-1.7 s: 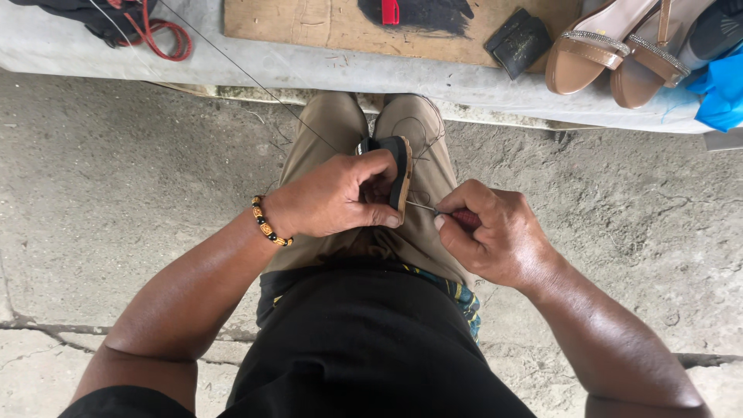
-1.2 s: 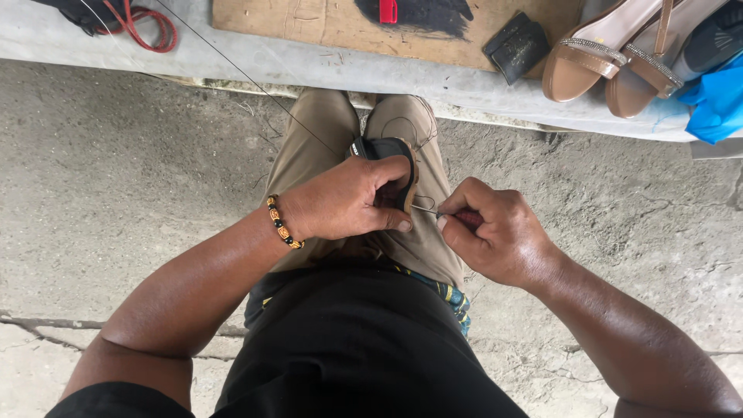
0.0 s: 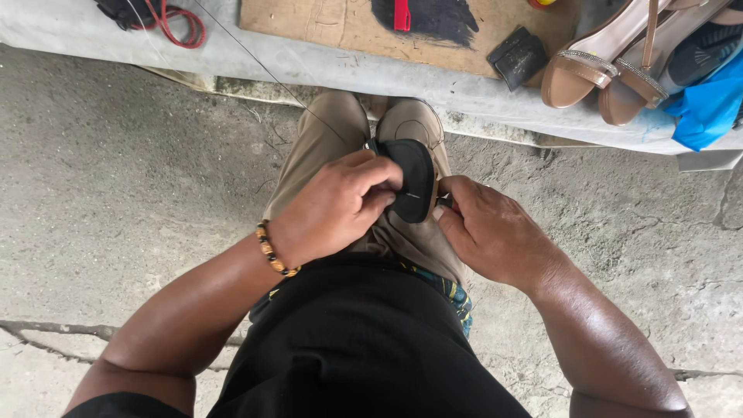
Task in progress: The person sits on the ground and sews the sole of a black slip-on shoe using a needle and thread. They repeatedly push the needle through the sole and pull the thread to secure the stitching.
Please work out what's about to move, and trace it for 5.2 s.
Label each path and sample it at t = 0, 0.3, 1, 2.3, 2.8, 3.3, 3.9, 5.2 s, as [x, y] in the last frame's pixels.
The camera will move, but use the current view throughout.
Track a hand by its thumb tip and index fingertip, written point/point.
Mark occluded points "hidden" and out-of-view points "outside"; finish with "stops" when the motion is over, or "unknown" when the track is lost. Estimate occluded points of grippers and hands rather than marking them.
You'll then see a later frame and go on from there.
black sandal with tan sole: [409, 180] [410, 178] [413, 170] [393, 179] [390, 179] [398, 176] [388, 174] [374, 155]
red-handled stitching awl: [445, 201] [440, 203] [473, 206] [487, 246] [451, 226] [469, 224] [422, 218] [425, 187]
thin black thread: [319, 120] [320, 125] [335, 126] [346, 139] [340, 139] [350, 141] [323, 121] [310, 87]
left hand: [396, 201]/[405, 191] [400, 213]/[406, 193] [410, 207]/[424, 189] [367, 195]/[384, 174] [367, 207]/[372, 187] [379, 223]/[357, 228] [382, 197]/[344, 180] [378, 183]/[355, 149]
right hand: [439, 208]/[437, 187] [436, 204]/[434, 192] [434, 204]/[465, 212] [482, 238]/[459, 232] [436, 227]/[429, 211] [467, 221]/[455, 243] [404, 202]/[413, 221] [408, 191]/[409, 173]

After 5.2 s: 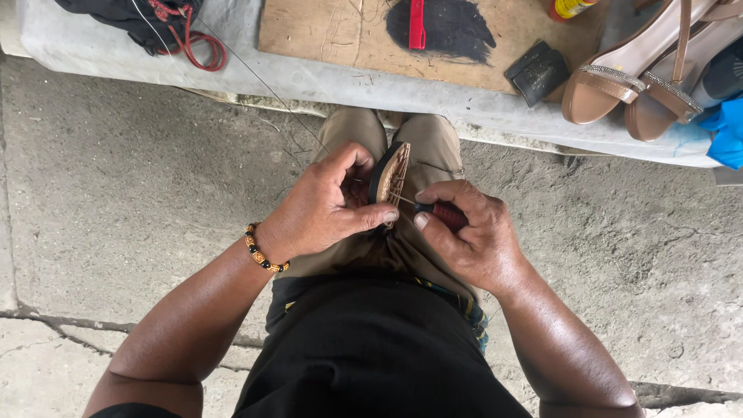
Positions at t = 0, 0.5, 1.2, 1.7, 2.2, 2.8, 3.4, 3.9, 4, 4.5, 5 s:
black sandal with tan sole: [388, 179] [430, 186] [435, 188] [437, 196] [433, 189] [414, 198] [403, 197] stops
red-handled stitching awl: [439, 211] [484, 229] [493, 210] [469, 210] [487, 212] [462, 202] [739, 316] [446, 221] [444, 221] [474, 206] [457, 233]
thin black thread: [306, 130] [306, 130] [339, 115] [330, 159] [340, 160] [335, 149] [497, 217] [325, 149] [326, 149] [307, 134] [338, 137]
left hand: [391, 207]/[369, 173] [428, 227]/[421, 193] [408, 195]/[407, 187] [417, 209]/[420, 201] [424, 201]/[422, 195] [394, 202]/[412, 183] [376, 218]/[363, 213] [389, 215]/[386, 200] [385, 204]/[383, 186] [370, 194]/[356, 180] [401, 232]/[390, 196]
right hand: [422, 215]/[423, 197] [471, 227]/[470, 219] [483, 216]/[491, 187] [456, 222]/[455, 206] [445, 204]/[485, 213] [454, 209]/[453, 185] outside/[721, 271] [418, 207]/[426, 221] [416, 207]/[431, 218] [450, 216]/[449, 198] [440, 241]/[445, 212]

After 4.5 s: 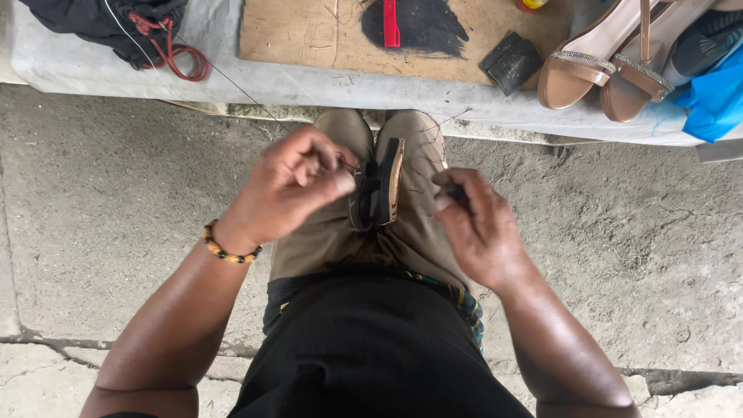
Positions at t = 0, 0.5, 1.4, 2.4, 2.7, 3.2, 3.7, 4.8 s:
black sandal with tan sole: [383, 186] [388, 184] [384, 181] [431, 162] [434, 163] [424, 181] [418, 183] [402, 179]
red-handled stitching awl: [455, 192] [442, 219] [435, 210] [482, 204] [475, 197] [458, 196] [450, 199] [446, 228]
thin black thread: [284, 128] [315, 130] [315, 130] [315, 130] [315, 130] [307, 146] [300, 156] [309, 141]
left hand: [353, 186]/[339, 173] [387, 222]/[372, 187] [378, 204]/[370, 181] [439, 201]/[443, 178] [433, 203]/[437, 175] [406, 217]/[403, 212] [393, 230]/[393, 226] [402, 199]/[389, 176]
right hand: [432, 203]/[431, 186] [425, 229]/[428, 200] [425, 215]/[421, 200] [471, 202]/[471, 196] [466, 199]/[464, 186] [460, 200]/[455, 192] [442, 206]/[446, 191] [430, 221]/[428, 232]

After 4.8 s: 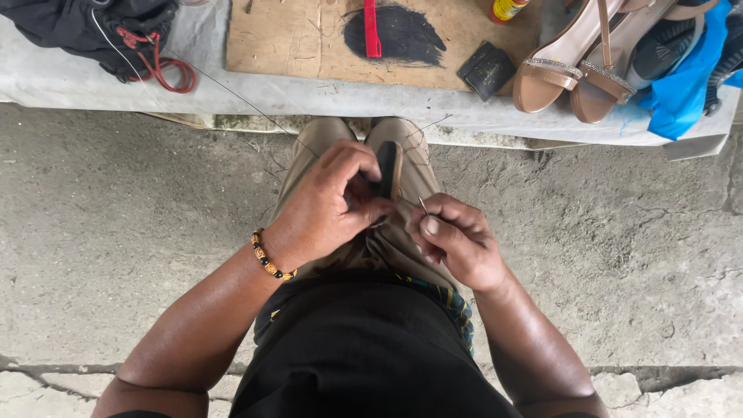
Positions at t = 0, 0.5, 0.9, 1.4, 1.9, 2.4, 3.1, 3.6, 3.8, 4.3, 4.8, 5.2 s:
black sandal with tan sole: [388, 176] [377, 184] [374, 185] [372, 183] [375, 181] [371, 184] [344, 182] [362, 194] [365, 187] [360, 153] [363, 141] [362, 139]
red-handled stitching awl: [432, 223] [429, 199] [632, 249] [420, 208] [445, 217] [546, 201] [437, 219] [440, 236] [441, 213] [428, 132] [422, 111] [422, 113]
thin black thread: [296, 139] [294, 136] [457, 181] [286, 141] [284, 141] [284, 142] [269, 118] stops
left hand: [389, 195]/[375, 173] [368, 196]/[373, 173] [357, 210]/[330, 209] [356, 199]/[354, 183] [369, 200]/[353, 183] [384, 214]/[356, 167] [346, 132]/[340, 52] [386, 150]/[378, 93] [400, 141]/[383, 80] [384, 123]/[373, 72] [374, 113]/[357, 91] [378, 108]/[366, 94]
right hand: [416, 217]/[415, 228] [417, 202]/[414, 187] [658, 242]/[622, 198] [392, 199]/[397, 211] [432, 203]/[427, 223] [570, 167]/[594, 140] [415, 221]/[412, 209] [425, 244]/[415, 235] [429, 219]/[426, 195] [418, 139]/[411, 122] [410, 117]/[410, 104] [411, 120]/[410, 106]

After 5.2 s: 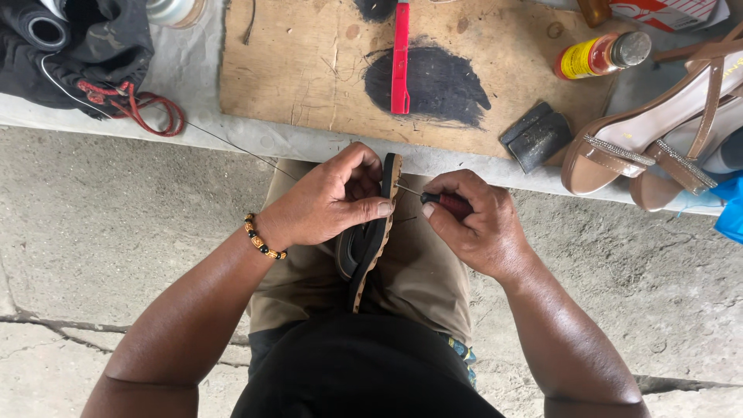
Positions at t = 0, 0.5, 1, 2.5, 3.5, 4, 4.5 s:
red-handled stitching awl: [443, 202] [436, 197] [422, 185] [433, 190] [546, 241] [426, 195] [422, 203]
thin black thread: [271, 164] [271, 164] [267, 164] [270, 164] [446, 183] [261, 170] [250, 161]
left hand: [394, 204]/[381, 176] [412, 209]/[397, 176] [351, 195]/[353, 196] [385, 196]/[383, 158] [345, 189]/[376, 164] [356, 198]/[345, 214] [377, 187]/[337, 175]
right hand: [430, 208]/[431, 191] [425, 197]/[425, 188] [423, 189]/[423, 178] [399, 199]/[436, 187] [557, 243]/[533, 269] [408, 187]/[406, 178] [404, 189]/[413, 208]

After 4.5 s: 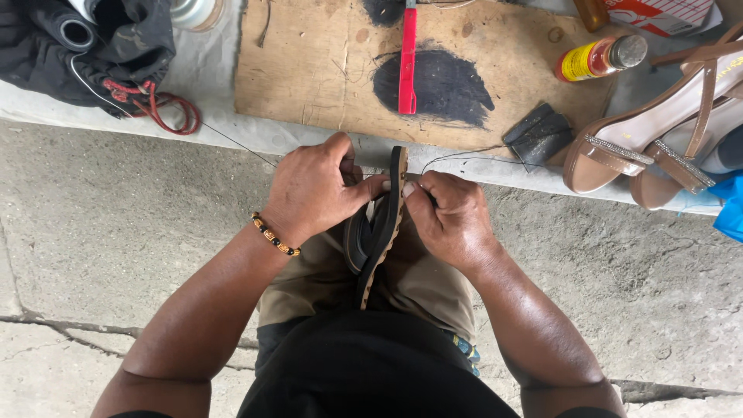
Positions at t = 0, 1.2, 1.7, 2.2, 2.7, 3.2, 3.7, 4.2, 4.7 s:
red-handled stitching awl: [428, 197] [439, 203] [449, 200] [450, 198] [435, 191] [426, 185] [431, 186] [435, 211] [440, 187]
thin black thread: [262, 158] [274, 170] [274, 170] [274, 170] [274, 170] [263, 174] [273, 173] [268, 173] [264, 168]
left hand: [386, 182]/[347, 170] [392, 206]/[377, 174] [403, 207]/[394, 175] [412, 210]/[393, 178] [413, 214]/[403, 173] [367, 218]/[375, 225] [378, 201]/[379, 186] [389, 195]/[391, 151] [365, 177]/[389, 157]
right hand: [412, 184]/[420, 203] [427, 207]/[430, 191] [441, 203]/[438, 190] [439, 198]/[439, 191] [426, 195]/[426, 178] [431, 193]/[427, 188] [410, 201]/[437, 192] [424, 208]/[414, 208] [433, 191]/[431, 174]

